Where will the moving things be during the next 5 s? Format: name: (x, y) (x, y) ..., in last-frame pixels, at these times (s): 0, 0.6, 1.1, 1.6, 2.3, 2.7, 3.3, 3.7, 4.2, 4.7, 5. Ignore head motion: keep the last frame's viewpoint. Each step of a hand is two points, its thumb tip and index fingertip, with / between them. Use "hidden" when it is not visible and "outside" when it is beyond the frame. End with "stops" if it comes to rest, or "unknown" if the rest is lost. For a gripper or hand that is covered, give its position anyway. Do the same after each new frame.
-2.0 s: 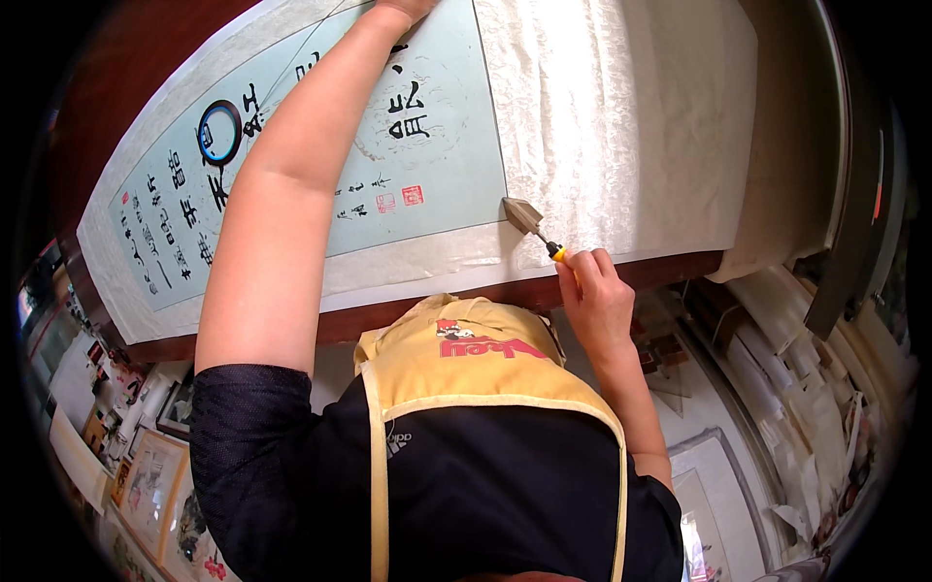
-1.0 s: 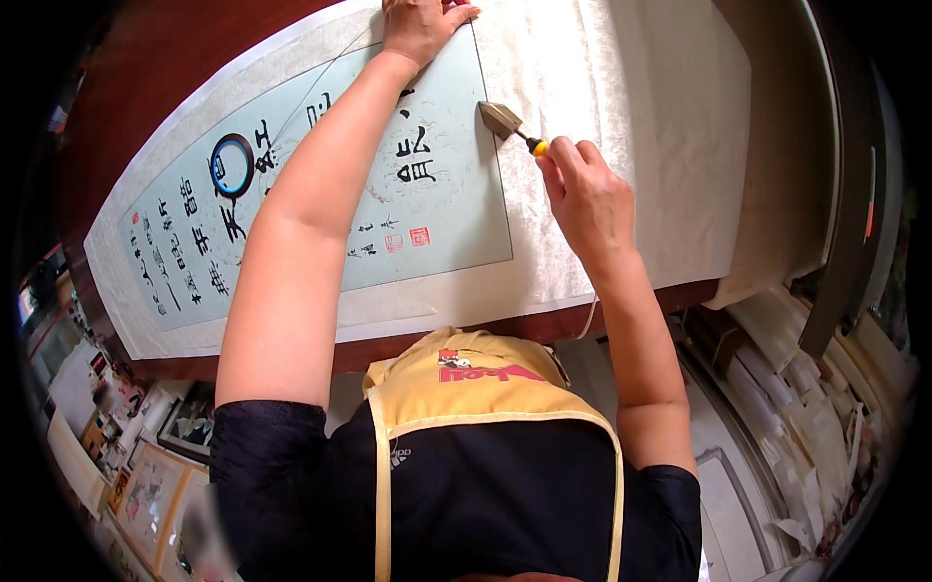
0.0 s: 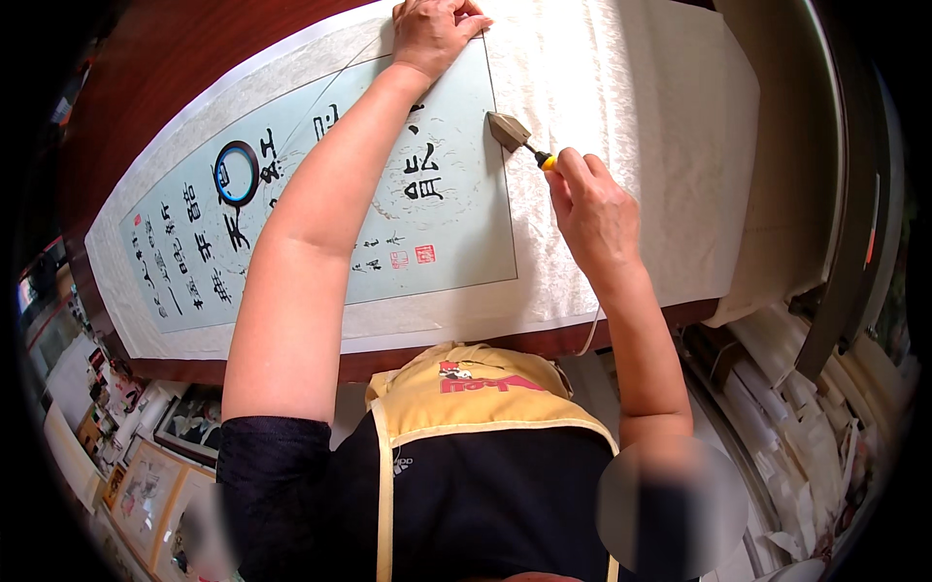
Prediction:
small tacking iron with yellow handle: (534, 153) (533, 71) (533, 67) (532, 64) (534, 57) (538, 74) (543, 190) (545, 302) (675, 290) (716, 282) (687, 273)
roll of thin black tape with blue core: (237, 175) (237, 175) (237, 175) (237, 175) (237, 175) (237, 175) (237, 162) (245, 155) (227, 192) stops
calligraphy scroll with white border: (367, 204) (367, 204) (367, 204) (367, 204) (367, 204) (367, 204) (367, 204) (367, 204) (367, 204) (324, 175) (318, 173)
left hand: (482, 22)/(465, 18) (484, 22)/(466, 19) (484, 21)/(467, 18) (485, 21)/(468, 18) (486, 19)/(470, 17) (377, 104)/(375, 109) (279, 169)/(250, 170) (270, 161)/(254, 163) (254, 209)/(225, 193) unknown
right hand: (551, 171)/(565, 174) (553, 85)/(564, 85) (556, 81)/(568, 82) (557, 74)/(568, 74) (559, 62)/(566, 62) (559, 86)/(574, 90) (560, 207)/(574, 210) (559, 320)/(571, 325) (654, 295)/(653, 302) (686, 278)/(698, 283) (674, 296)/(686, 292)

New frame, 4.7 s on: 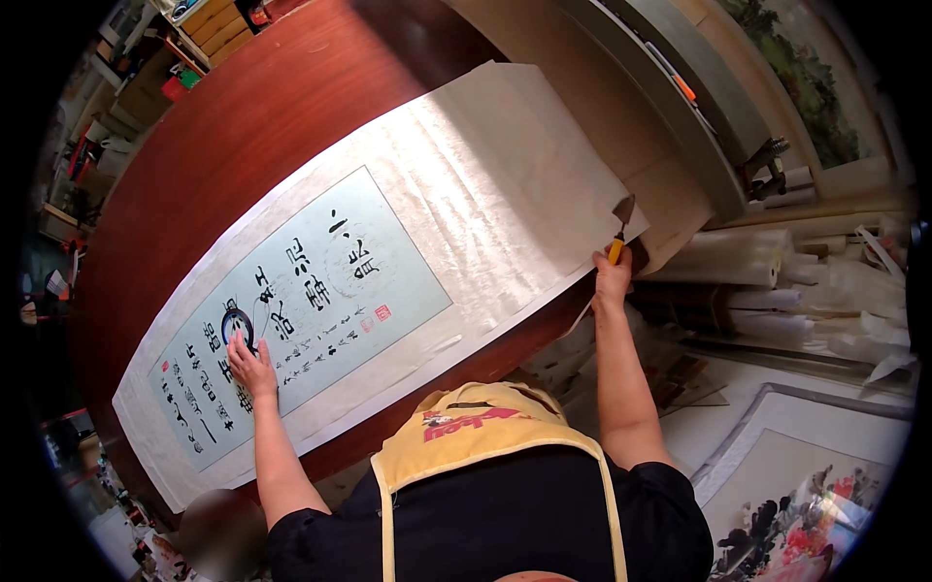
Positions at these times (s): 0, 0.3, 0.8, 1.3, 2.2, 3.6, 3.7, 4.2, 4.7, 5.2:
small tacking iron with yellow handle: (620, 234) (574, 236) (540, 289) (402, 380) (324, 390) (183, 439) (211, 437) (157, 460) (196, 460) (184, 459)
roll of thin black tape with blue core: (236, 331) (236, 331) (243, 325) (239, 331) (216, 386) (158, 465) (145, 451) (145, 478) (123, 417) (132, 420)
calligraphy scroll with white border: (301, 291) (297, 291) (287, 311) (271, 336) stops
right hand: (596, 248)/(608, 246) (579, 259)/(581, 248) (536, 316)/(546, 307) (395, 403)/(399, 396) (330, 414)/(329, 408) (188, 456)/(193, 453) (216, 450)/(220, 449) (163, 479)/(167, 469) (201, 474)/(206, 472) (192, 476)/(193, 473)

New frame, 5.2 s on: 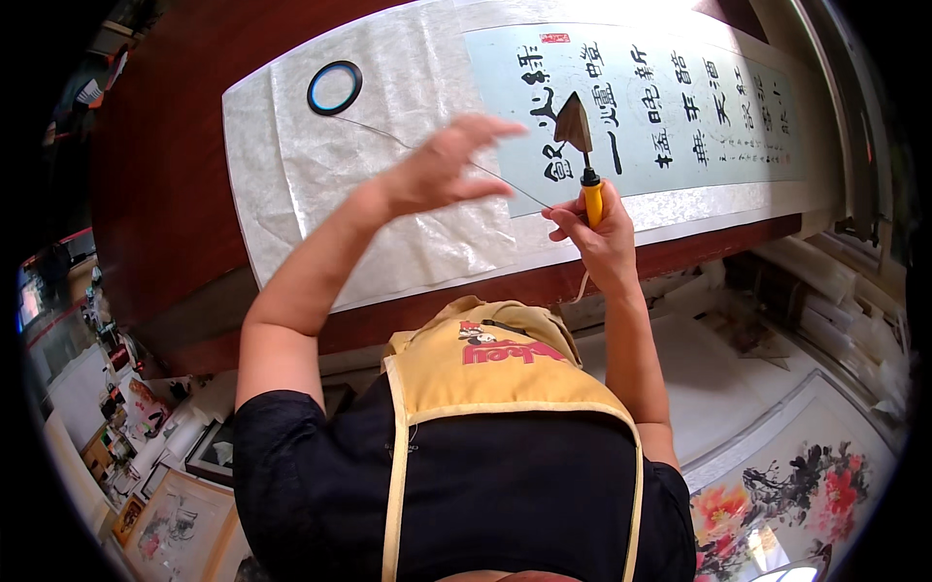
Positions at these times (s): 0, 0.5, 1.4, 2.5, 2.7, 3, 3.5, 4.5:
small tacking iron with yellow handle: (588, 167) (663, 182) (611, 213) (554, 176) (559, 180) (565, 189) (606, 210) (590, 228)
left hand: (505, 195)/(522, 133) (447, 167)/(444, 164) (554, 203)/(554, 224) (393, 97)/(381, 93) (495, 219)/(499, 234) (517, 211)/(513, 217) (507, 202)/(500, 201) (507, 203)/(500, 200)
right hand: (557, 209)/(573, 202) (605, 207)/(634, 210) (572, 236)/(608, 231) (510, 220)/(539, 212) (515, 226)/(544, 217) (520, 233)/(551, 223) (566, 239)/(588, 243) (583, 249)/(580, 255)

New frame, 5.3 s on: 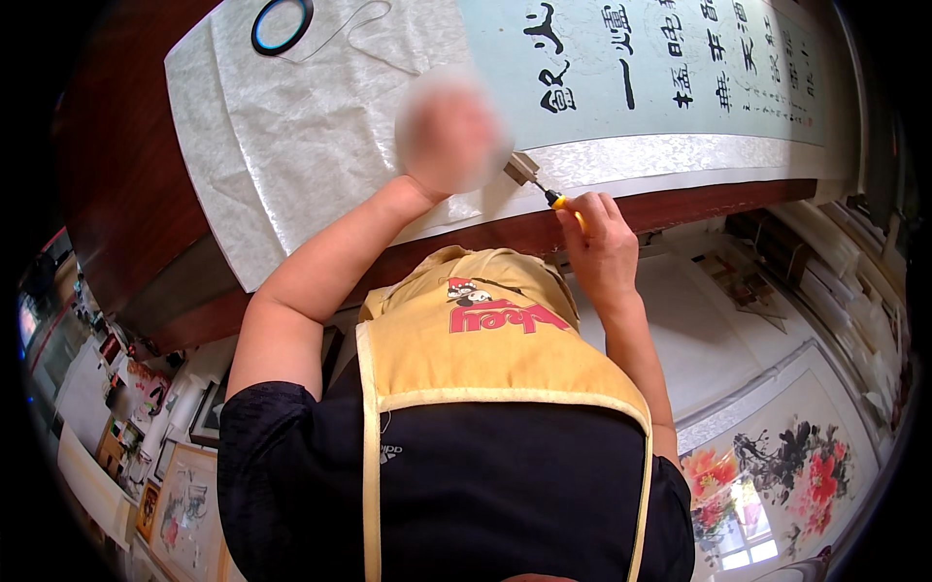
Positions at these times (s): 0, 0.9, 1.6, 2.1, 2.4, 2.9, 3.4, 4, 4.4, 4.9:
small tacking iron with yellow handle: (548, 192) (560, 192) (556, 191) (549, 191) (545, 186) (546, 187) (547, 189) (529, 142) stops
left hand: (496, 139)/(486, 137) (494, 137)/(484, 134) (493, 136)/(483, 136) (493, 138)/(483, 136) (494, 137)/(484, 137) (472, 34)/(460, 30) outside stops
right hand: (564, 209)/(572, 208) (577, 210)/(584, 209) (576, 207)/(583, 209) (565, 208)/(575, 210) (563, 203)/(573, 207) (564, 201)/(576, 206) (565, 204)/(575, 207) (547, 160)/(561, 161) stops

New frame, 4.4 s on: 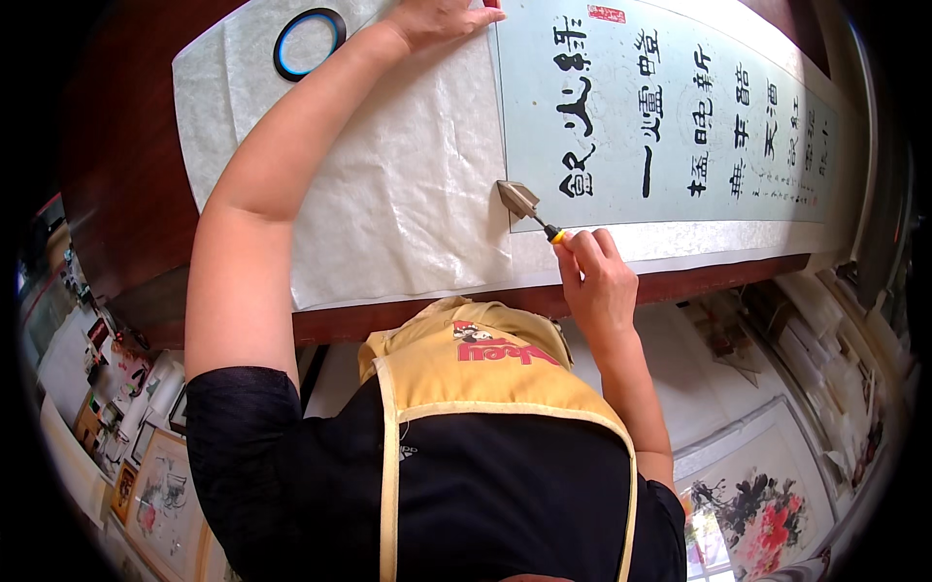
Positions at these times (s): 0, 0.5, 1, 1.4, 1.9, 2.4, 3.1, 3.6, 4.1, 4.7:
small tacking iron with yellow handle: (545, 226) (547, 226) (543, 203) (541, 156) (598, 33) outside outside (590, 79) (541, 83) (539, 16)
left hand: (491, 14)/(486, 6) (486, 19)/(479, 6) (486, 17)/(478, 5) (488, 18)/(479, 7) (491, 16)/(483, 10) (467, 11)/(464, 11) outside stops
right hand: (562, 247)/(571, 248) (560, 247)/(572, 249) (559, 223)/(571, 224) (559, 177)/(575, 184) (573, 59)/(583, 79) (496, 41)/(520, 36) (502, 31)/(524, 31) (577, 108)/(584, 111) (564, 101)/(575, 105) (557, 30)/(577, 35)

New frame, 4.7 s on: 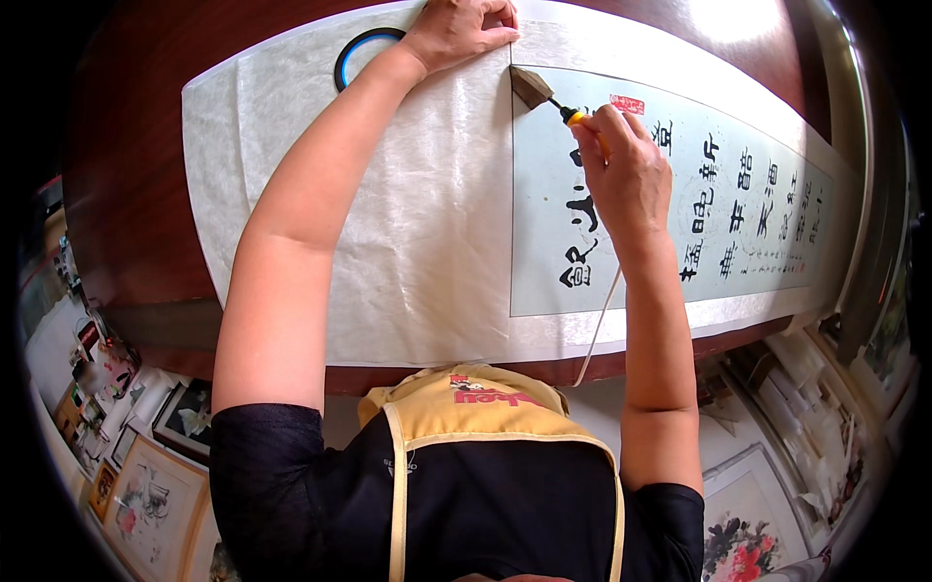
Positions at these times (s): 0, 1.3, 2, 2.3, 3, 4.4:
small tacking iron with yellow handle: (562, 109) (545, 121) (555, 283) (663, 348) (739, 338) hidden
roll of thin black tape with blue core: (370, 61) (379, 63) (379, 115) (447, 220) (706, 387) (696, 185)
calligraphy scroll with white border: (767, 215) (767, 215) (767, 215) (767, 215) (767, 215) (795, 242)
left hand: (508, 34)/(504, 23) (397, 83)/(376, 75) (393, 134)/(383, 137) (427, 226)/(444, 230) (711, 403)/(710, 396) (709, 202)/(711, 202)
right hand: (578, 126)/(597, 133) (564, 141)/(584, 148) (568, 300)/(580, 301) (657, 367)/(656, 362) (733, 345)/(732, 338) (788, 316)/(787, 310)

